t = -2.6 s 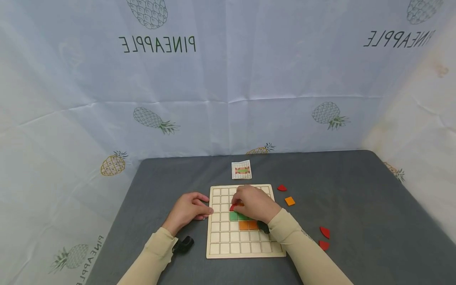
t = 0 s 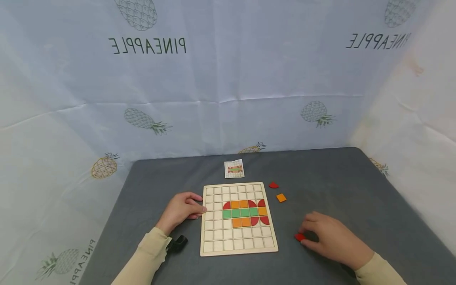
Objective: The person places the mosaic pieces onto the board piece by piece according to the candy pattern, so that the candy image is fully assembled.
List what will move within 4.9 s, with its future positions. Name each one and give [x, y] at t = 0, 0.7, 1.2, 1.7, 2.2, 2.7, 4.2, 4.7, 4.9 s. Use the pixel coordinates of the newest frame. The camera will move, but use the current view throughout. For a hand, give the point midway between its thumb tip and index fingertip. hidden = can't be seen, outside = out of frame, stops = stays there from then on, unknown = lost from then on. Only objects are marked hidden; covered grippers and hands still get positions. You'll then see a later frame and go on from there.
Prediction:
red quarter-circle tile: [300, 237] [246, 221] [228, 222] stops
right hand: [302, 245] [248, 228] [229, 228] [228, 227] [229, 227] [229, 227] [230, 227] [253, 224] [273, 226]

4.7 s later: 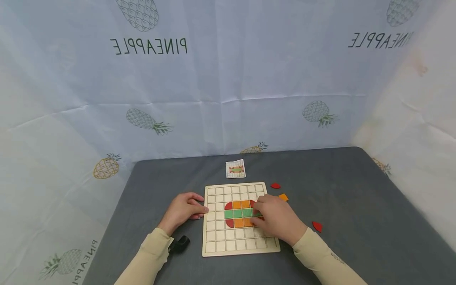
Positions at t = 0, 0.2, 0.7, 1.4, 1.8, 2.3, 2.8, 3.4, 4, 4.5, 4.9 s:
red quarter-circle tile: [317, 226] [317, 226] [317, 226] [309, 222] [293, 217] [300, 228] [294, 225] [292, 223] [268, 209] [222, 203] [219, 204]
right hand: [254, 224] [275, 226] [324, 239] [314, 232] [297, 223] [304, 237] [297, 230] [294, 230] [267, 215] [221, 208] [217, 209]

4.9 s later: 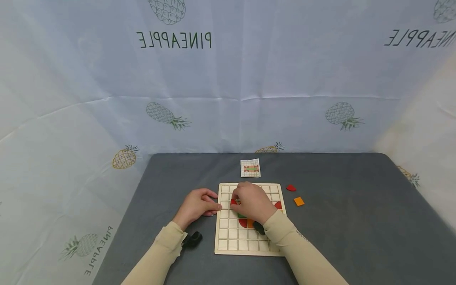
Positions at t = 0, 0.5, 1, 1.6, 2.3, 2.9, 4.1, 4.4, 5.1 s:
orange square tile: [299, 201] [299, 201] [299, 201] [300, 201] [301, 202] [276, 204] [234, 214] stops
right hand: [232, 207] [233, 208] [251, 201] [302, 203] [303, 205] [276, 208] [234, 218] [234, 218] [260, 200]

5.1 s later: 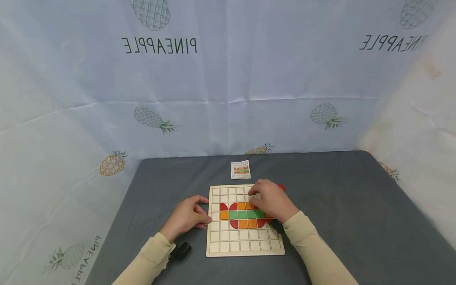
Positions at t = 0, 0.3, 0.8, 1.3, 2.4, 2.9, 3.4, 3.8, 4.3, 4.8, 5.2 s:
red quarter-circle tile: [282, 187] [282, 187] [281, 187] [281, 187] [248, 203] [226, 221] stops
right hand: [249, 201] [273, 193] [280, 191] [280, 190] [245, 209] [224, 226] [223, 227] [222, 227] [229, 214] [232, 211] [231, 219]

